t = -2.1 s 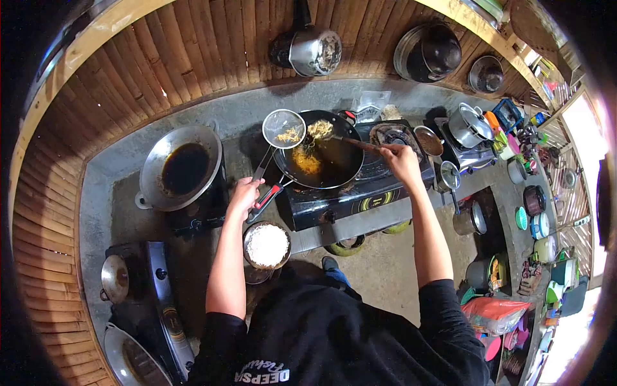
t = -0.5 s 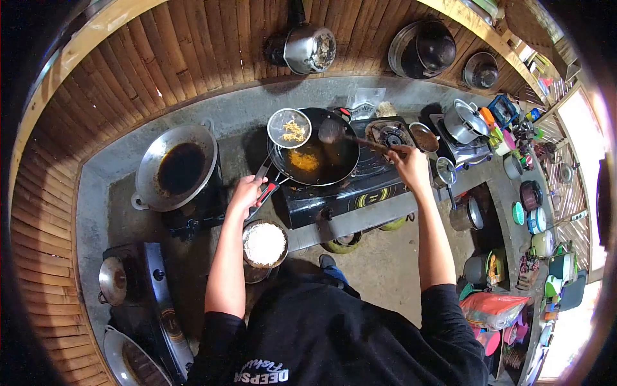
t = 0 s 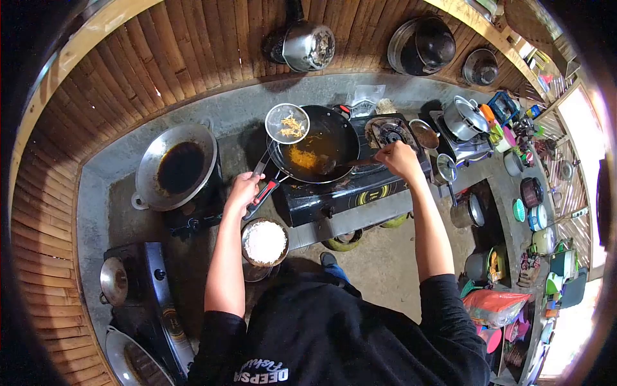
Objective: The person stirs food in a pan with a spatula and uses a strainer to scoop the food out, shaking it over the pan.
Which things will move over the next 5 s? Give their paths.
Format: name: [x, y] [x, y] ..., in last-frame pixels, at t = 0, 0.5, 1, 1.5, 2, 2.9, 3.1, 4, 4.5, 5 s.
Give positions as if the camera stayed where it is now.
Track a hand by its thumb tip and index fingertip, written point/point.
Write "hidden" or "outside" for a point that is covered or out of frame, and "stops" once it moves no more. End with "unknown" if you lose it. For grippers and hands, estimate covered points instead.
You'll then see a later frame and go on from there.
slotted spatula with wooden handle: [356, 163] [335, 161] [329, 151] [352, 131] [338, 135] [343, 126] [362, 146] [339, 146] [333, 144] [349, 128]
right hand: [380, 156]/[380, 154] [357, 160]/[361, 159] [354, 158]/[356, 157] [380, 143]/[382, 141] [363, 160]/[362, 148] [370, 158]/[369, 145] [384, 154]/[386, 150] [363, 147]/[365, 146] [361, 152]/[361, 150] [379, 144]/[379, 139]

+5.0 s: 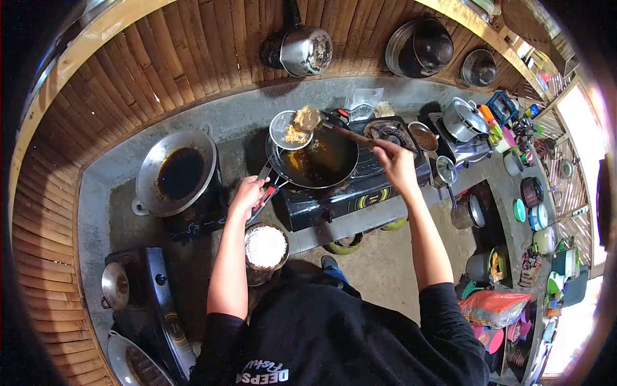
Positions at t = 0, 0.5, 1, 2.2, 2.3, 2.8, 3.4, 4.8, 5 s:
slotted spatula with wooden handle: [347, 133] [337, 137] [339, 132] [327, 170] [323, 168] [326, 155] [344, 140] [364, 142] [358, 163]
right hand: [377, 149]/[378, 143] [368, 167]/[363, 152] [368, 160]/[367, 148] [343, 168]/[346, 168] [339, 168]/[343, 169] [341, 160]/[344, 159] [366, 152]/[369, 148] [385, 154]/[388, 147] [381, 164]/[383, 159]

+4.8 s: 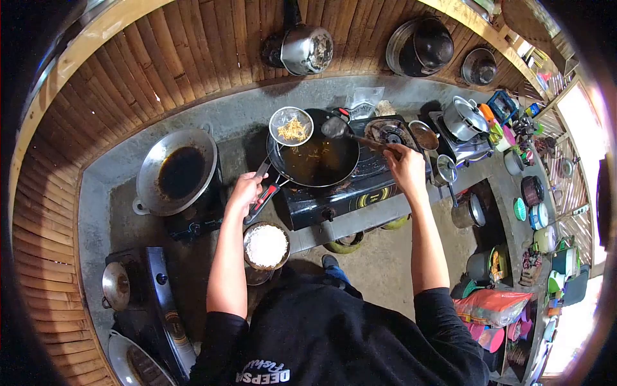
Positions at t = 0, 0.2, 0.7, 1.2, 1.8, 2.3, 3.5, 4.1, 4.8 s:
slotted spatula with wooden handle: [365, 141] [359, 162] [347, 165] [341, 156] [343, 151] [343, 134] [364, 159] [348, 161] [332, 154]
right hand: [386, 152]/[389, 145] [382, 163]/[385, 158] [363, 165]/[367, 163] [356, 161]/[358, 161] [362, 162]/[365, 159] [369, 161]/[371, 146] [386, 164]/[388, 159] [365, 161]/[368, 158] [353, 159]/[355, 156]

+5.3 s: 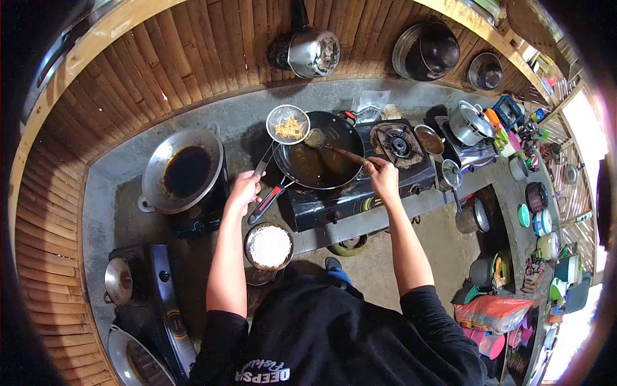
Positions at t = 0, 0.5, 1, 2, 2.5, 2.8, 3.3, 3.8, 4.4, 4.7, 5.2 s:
round metal mesh strainer: [286, 128] [301, 133] [297, 131] [292, 126] [291, 125] [291, 124] [288, 127] [299, 128] stops
slotted spatula with wooden handle: [344, 152] [352, 137] [365, 136] [325, 164] [328, 159] [333, 156] [341, 151] [349, 135] [369, 167] [361, 174] [352, 161]
golden fried food shreds: [288, 128] [302, 135] [299, 132] [295, 126] [294, 125] [294, 124] [290, 127] [300, 132] [302, 127] stops
left hand: [257, 175]/[265, 175] [272, 174]/[277, 175] [267, 173]/[273, 174] [264, 171]/[270, 171] [262, 171]/[269, 171] [262, 170]/[269, 170] [260, 173]/[268, 172] [270, 172]/[276, 174] stops
right hand: [367, 162]/[370, 160] [376, 154]/[376, 144] [389, 153]/[392, 146] [339, 168]/[347, 171] [340, 163]/[346, 167] [345, 163]/[349, 163] [356, 161]/[358, 160] [373, 161]/[373, 149] [386, 169]/[389, 168] [376, 173]/[380, 172] [365, 163]/[369, 164]

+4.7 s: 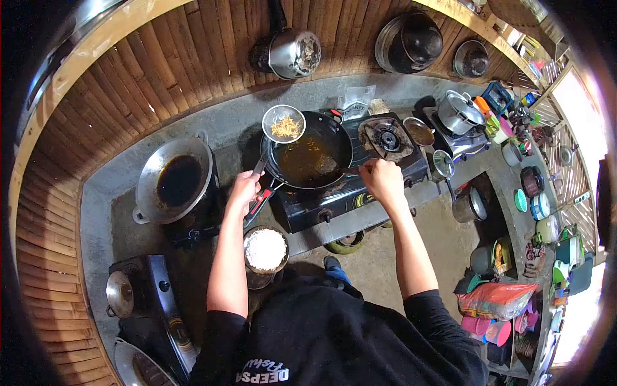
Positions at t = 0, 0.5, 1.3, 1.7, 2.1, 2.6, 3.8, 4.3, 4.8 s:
slotted spatula with wooden handle: [348, 171] [338, 158] [320, 157] [329, 151] [343, 134] [345, 134] [320, 155] [328, 149] [337, 133]
right hand: [363, 168]/[367, 168] [352, 160]/[356, 160] [337, 164]/[340, 163] [349, 158]/[353, 156] [364, 145]/[367, 141] [364, 151]/[368, 145] [336, 162]/[339, 160] [346, 158]/[349, 156] [364, 158]/[366, 146]

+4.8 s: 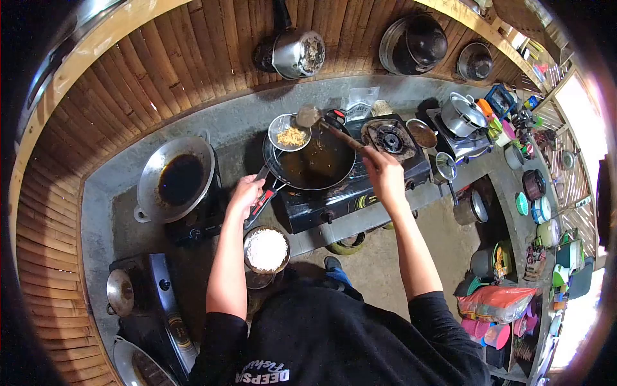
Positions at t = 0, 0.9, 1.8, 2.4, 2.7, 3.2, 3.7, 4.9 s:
round metal mesh strainer: [287, 135] [295, 137] [284, 124] [302, 110] [309, 122] [318, 122] [316, 122] [315, 135]
slotted spatula with wooden handle: [340, 135] [327, 134] [361, 132] [349, 158] [353, 160] [353, 163] [355, 161] [359, 163]
golden fried food shreds: [291, 137] [299, 139] [288, 124] [305, 110] [311, 123] [322, 121] [320, 121] [318, 136]
left hand: [263, 179]/[264, 182] [269, 182]/[272, 184] [259, 174]/[262, 175] [276, 166]/[280, 166] [285, 176]/[290, 177] [299, 184]/[302, 183] [303, 184]/[305, 183] [300, 190]/[302, 190]
right hand: [367, 160]/[369, 148] [360, 170]/[350, 151] [383, 174]/[386, 159] [374, 189]/[371, 176] [378, 191]/[371, 177] [377, 190]/[375, 175] [378, 183]/[377, 171] [382, 183]/[382, 173]

